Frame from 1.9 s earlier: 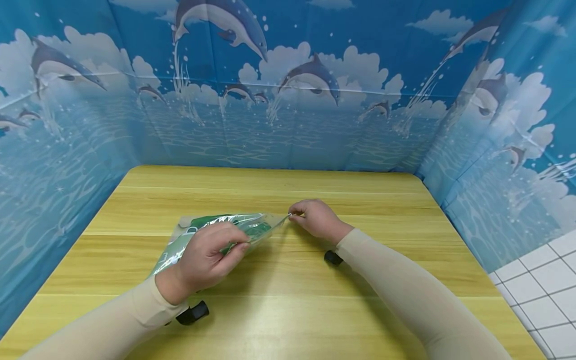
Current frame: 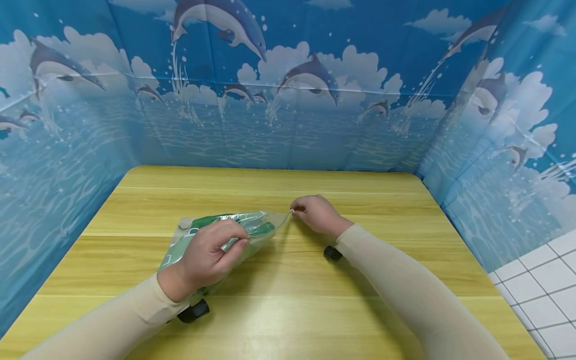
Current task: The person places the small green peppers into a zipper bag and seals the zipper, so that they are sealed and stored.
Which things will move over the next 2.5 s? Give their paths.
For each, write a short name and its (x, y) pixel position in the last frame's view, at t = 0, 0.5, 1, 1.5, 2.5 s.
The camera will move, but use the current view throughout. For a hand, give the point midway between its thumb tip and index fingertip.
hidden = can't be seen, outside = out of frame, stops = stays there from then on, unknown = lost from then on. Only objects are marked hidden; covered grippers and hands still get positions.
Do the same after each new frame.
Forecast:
left hand: (257, 241) (257, 236) (264, 237) (273, 240) (300, 256)
right hand: (299, 213) (300, 209) (306, 206) (309, 205) (313, 206)

